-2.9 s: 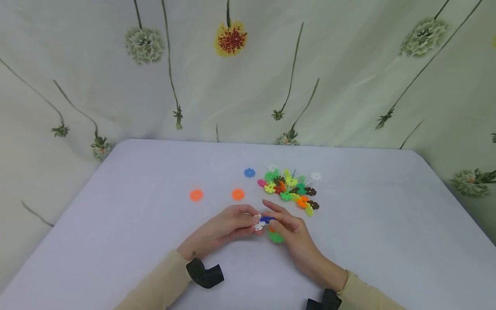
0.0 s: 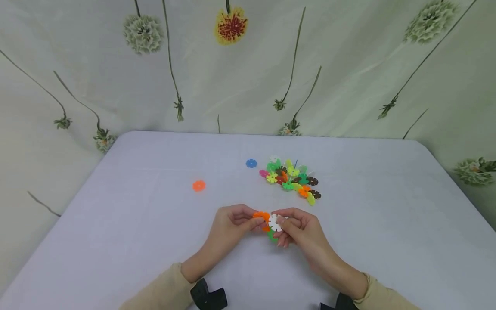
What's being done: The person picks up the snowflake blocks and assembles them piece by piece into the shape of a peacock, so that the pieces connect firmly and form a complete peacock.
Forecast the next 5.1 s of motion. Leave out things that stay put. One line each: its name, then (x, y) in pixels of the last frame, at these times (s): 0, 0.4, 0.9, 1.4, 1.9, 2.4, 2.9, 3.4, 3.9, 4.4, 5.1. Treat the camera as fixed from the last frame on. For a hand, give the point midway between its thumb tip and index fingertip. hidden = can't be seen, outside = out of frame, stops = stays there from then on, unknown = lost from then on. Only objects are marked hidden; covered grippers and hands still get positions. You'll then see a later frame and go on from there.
orange snowflake block: (261, 216) (262, 217) (265, 220) (268, 217) (264, 222) (266, 221) (265, 241) (267, 242) (269, 246) (272, 246) (269, 230)
orange snowflake block: (199, 186) (199, 186) (199, 186) (199, 186) (199, 185) (234, 198) (257, 219) (258, 220) (260, 225) (263, 228) (259, 215)
white snowflake block: (275, 222) (276, 223) (276, 224) (280, 216) (276, 218) (273, 222) (271, 229) (271, 231) (271, 233) (274, 232) (274, 218)
left hand: (254, 219) (254, 220) (257, 227) (227, 198) (192, 183) (229, 195) (249, 223) (249, 226) (252, 231) (249, 230) (248, 219)
right hand: (265, 217) (265, 216) (265, 218) (267, 213) (264, 216) (264, 218) (260, 223) (260, 226) (261, 227) (264, 225) (263, 215)

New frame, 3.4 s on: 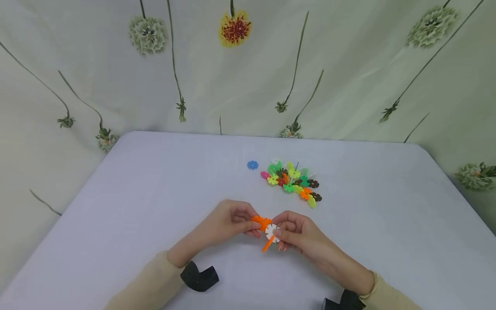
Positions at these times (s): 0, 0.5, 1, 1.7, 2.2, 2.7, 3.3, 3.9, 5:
orange snowflake block: (268, 244) (270, 247) (273, 247) (270, 232) (279, 228) (286, 220) (282, 225) (276, 239) (288, 237)
orange snowflake block: (260, 221) (261, 227) (264, 229) (261, 217) (264, 215) (270, 220) (268, 214) (260, 234) (272, 246)
white snowflake block: (273, 232) (273, 234) (276, 233) (276, 219) (278, 214) (277, 211) (279, 211) (271, 225) (276, 231)
blue snowflake block: (253, 164) (253, 164) (253, 164) (253, 164) (253, 164) (253, 164) (248, 167) (267, 208) (268, 218)
left hand: (250, 227) (253, 233) (251, 232) (250, 220) (254, 220) (243, 177) (243, 168) (260, 208) (260, 218)
right hand: (262, 228) (262, 229) (265, 226) (264, 216) (264, 217) (274, 212) (271, 216) (264, 225) (270, 227)

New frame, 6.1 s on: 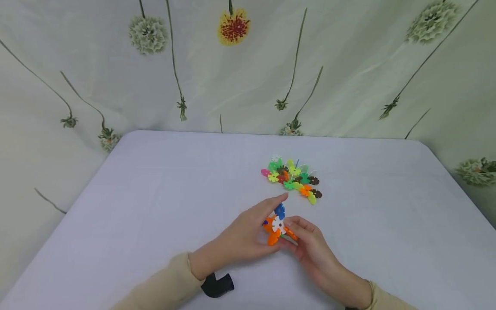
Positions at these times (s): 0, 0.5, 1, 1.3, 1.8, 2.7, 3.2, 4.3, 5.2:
orange snowflake block: (291, 233) (288, 234) (291, 226) (292, 226) (297, 224) hidden hidden hidden hidden
orange snowflake block: (274, 238) (271, 237) (274, 225) (274, 225) (282, 227) (284, 240) (287, 237) (290, 236) (292, 239)
white snowflake block: (279, 226) (278, 225) (281, 216) (282, 216) (286, 215) (282, 226) (287, 227) (291, 226) (294, 228)
blue snowflake block: (280, 211) (279, 213) (283, 203) (283, 203) (286, 203) (279, 214) (287, 215) (294, 214) (296, 216)
white snowflake block: (276, 158) (276, 158) (276, 158) (276, 158) (259, 164) (267, 214) (272, 217) (281, 215) (284, 217)
left hand: (277, 221) (276, 219) (259, 153) (267, 158) (250, 168) (259, 214) (263, 219) (268, 177) (280, 173)
right hand: (274, 219) (271, 221) (277, 212) (277, 213) (280, 209) (272, 213) (275, 216) (285, 217) (286, 219)

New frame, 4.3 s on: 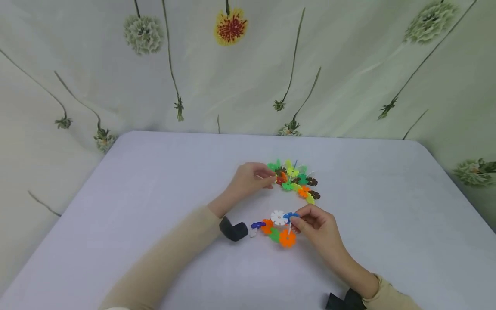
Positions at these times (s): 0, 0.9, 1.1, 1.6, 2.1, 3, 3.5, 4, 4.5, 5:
orange snowflake block: (288, 239) (290, 241) (292, 239) (293, 236) (294, 236) (301, 191) (283, 186) stops
white snowflake block: (289, 228) (291, 230) (294, 228) (295, 226) (296, 224) (301, 182) (281, 179) (279, 181) hidden hidden
blue snowflake block: (291, 216) (293, 219) (296, 216) (297, 213) (298, 212) (300, 173) (277, 172) (275, 177) (272, 176) (277, 174)
white snowflake block: (278, 218) (281, 219) (284, 218) (285, 215) (286, 214) (292, 175) (270, 176) stops
large multicolored snowflake block assembly: (291, 179) (297, 180) (293, 177) (267, 175) (256, 180) (260, 186) (260, 188) (259, 189) (260, 188) (263, 187)
left hand: (266, 178) (278, 174) (274, 173) (251, 172) (239, 175) (243, 182) stops
right hand: (282, 219) (284, 221) (286, 219) (287, 217) (288, 216) (291, 176) (270, 173) (268, 177) (265, 175) (271, 191)

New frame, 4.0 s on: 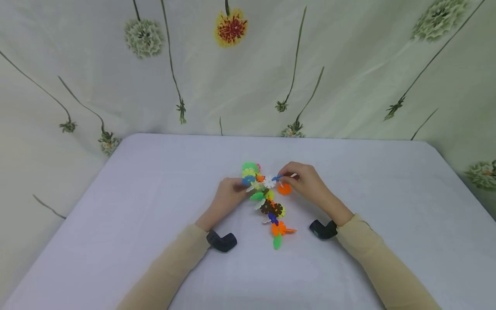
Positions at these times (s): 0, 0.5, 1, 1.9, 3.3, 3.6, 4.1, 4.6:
orange snowflake block: (284, 189) (282, 188) (283, 186) (290, 184) hidden hidden (293, 192) (299, 194)
blue snowflake block: (277, 179) (275, 178) (279, 177) (293, 173) (294, 173) (292, 172) (296, 174) (301, 175)
white snowflake block: (270, 183) (268, 182) (270, 181) (285, 177) (286, 177) hidden hidden hidden
large multicolored snowflake block assembly: (261, 192) (262, 191) (265, 190) (280, 184) (281, 183) (278, 182) (280, 183) (285, 184)
left hand: (243, 188) (241, 187) (245, 188) (263, 180) (265, 181) (263, 179) (263, 178) (269, 178)
right hand: (270, 179) (267, 178) (273, 194) (277, 192) (279, 192) (277, 192) (287, 174) (291, 178)

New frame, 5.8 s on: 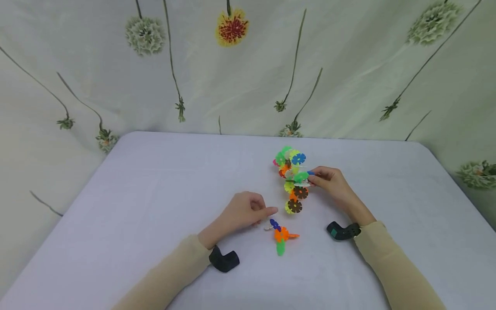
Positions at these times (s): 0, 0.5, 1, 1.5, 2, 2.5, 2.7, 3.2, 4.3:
small snowflake block assembly: (282, 235) (284, 237) (268, 217) (261, 194) (261, 195) (261, 197) (260, 198) (260, 199) (254, 196)
blue snowflake block: (310, 173) (310, 173) (310, 176) (300, 180) (298, 182) (295, 183) (296, 184) (294, 184) (291, 189)
large multicolored snowflake block assembly: (294, 179) (294, 180) (294, 183) (285, 189) (282, 191) (281, 194) (281, 194) (280, 195) (274, 195)
left hand: (263, 215) (273, 225) (255, 200) (245, 190) (244, 190) (246, 191) (246, 192) (245, 192) (251, 193)
right hand: (298, 177) (298, 177) (297, 179) (290, 183) (287, 184) (285, 186) (285, 186) (284, 187) (273, 190)

